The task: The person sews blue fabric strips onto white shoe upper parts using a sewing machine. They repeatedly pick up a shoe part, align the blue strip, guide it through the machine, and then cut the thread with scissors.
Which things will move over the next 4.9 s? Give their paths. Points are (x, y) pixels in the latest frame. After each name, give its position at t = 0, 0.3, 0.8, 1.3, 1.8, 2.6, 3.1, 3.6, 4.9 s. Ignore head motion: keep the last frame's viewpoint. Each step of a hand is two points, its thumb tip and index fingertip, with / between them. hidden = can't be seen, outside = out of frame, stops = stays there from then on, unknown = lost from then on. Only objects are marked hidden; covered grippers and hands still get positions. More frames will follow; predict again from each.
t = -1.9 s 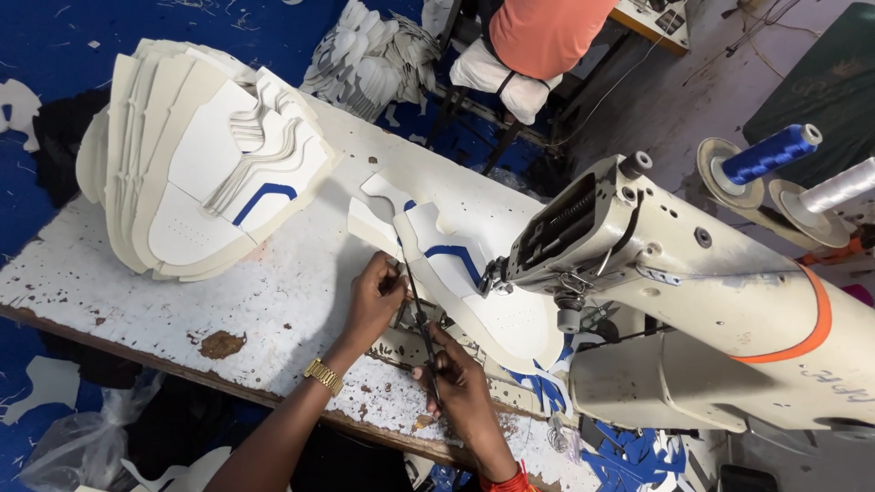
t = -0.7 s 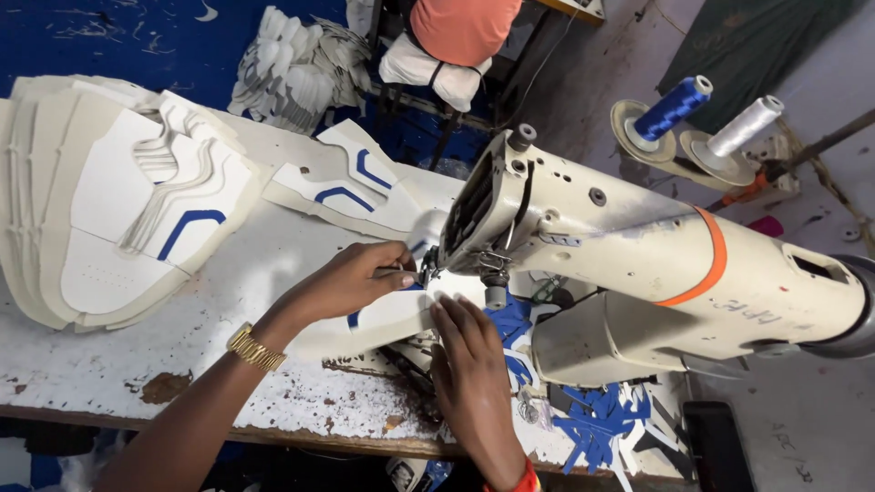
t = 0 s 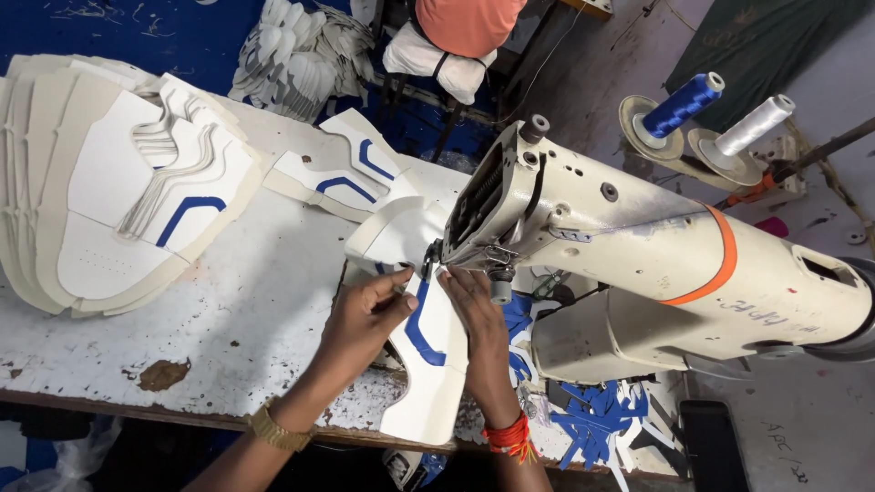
white shoe upper with two blue strips: (421, 314) (426, 315) (423, 304) (424, 291) (417, 287) (410, 292) (405, 268) (394, 258) (384, 257)
white shoe upper with one blue strip: (150, 191) (150, 191) (150, 191) (150, 191) (150, 191) (150, 191) (150, 191) (150, 191) (224, 276)
left hand: (417, 306)/(414, 275) (416, 315)/(409, 279) (411, 301)/(409, 269) (411, 276)/(411, 245) (414, 300)/(395, 257) (410, 280)/(409, 249) (420, 255)/(435, 238) (370, 229)/(360, 197) (173, 300)/(157, 288)
right hand: (437, 318)/(445, 271) (441, 335)/(447, 290) (437, 343)/(437, 300) (443, 328)/(442, 276) (456, 323)/(443, 280) (444, 323)/(443, 278) (447, 321)/(447, 275) (451, 318)/(451, 275) (528, 350)/(528, 327)

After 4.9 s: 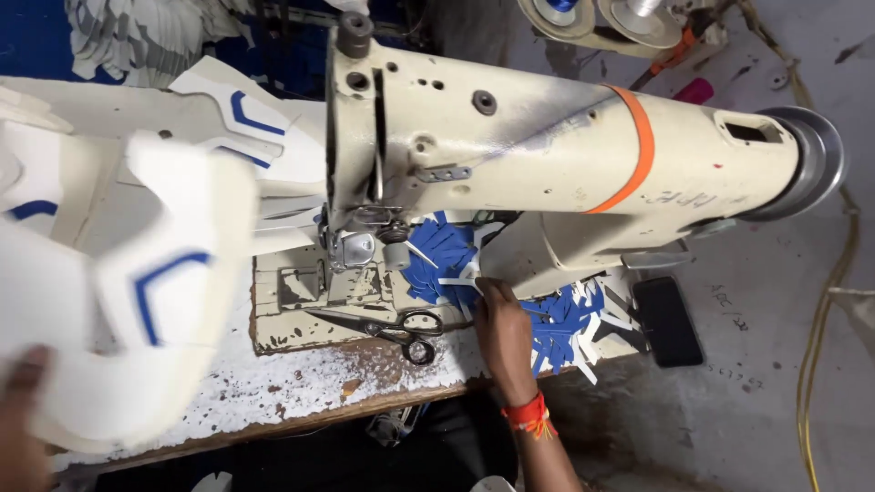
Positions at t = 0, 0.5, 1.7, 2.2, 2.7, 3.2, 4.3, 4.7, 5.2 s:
white shoe upper with one blue strip: (109, 301) (191, 379) (214, 409) (219, 412) (200, 428) (194, 425) (210, 428) (202, 435) (202, 439)
blue fabric strip: hidden hidden (300, 402) (287, 380) (189, 395) (181, 394) (227, 387) (224, 388) (232, 387)
left hand: (58, 340)/(34, 331) (141, 428)/(138, 404) (198, 438)/(202, 431) (204, 437)/(207, 428) (198, 441)/(206, 421) (205, 440)/(207, 420) (235, 449)/(221, 423) (230, 458)/(213, 421) (237, 452)/(242, 425)
right hand: (481, 301)/(477, 278) (475, 293)/(475, 282) (327, 399)/(306, 389) (299, 396)/(283, 377) (208, 414)/(186, 394) (201, 416)/(177, 396) (227, 397)/(236, 347) (233, 398)/(223, 375) (244, 400)/(212, 376)

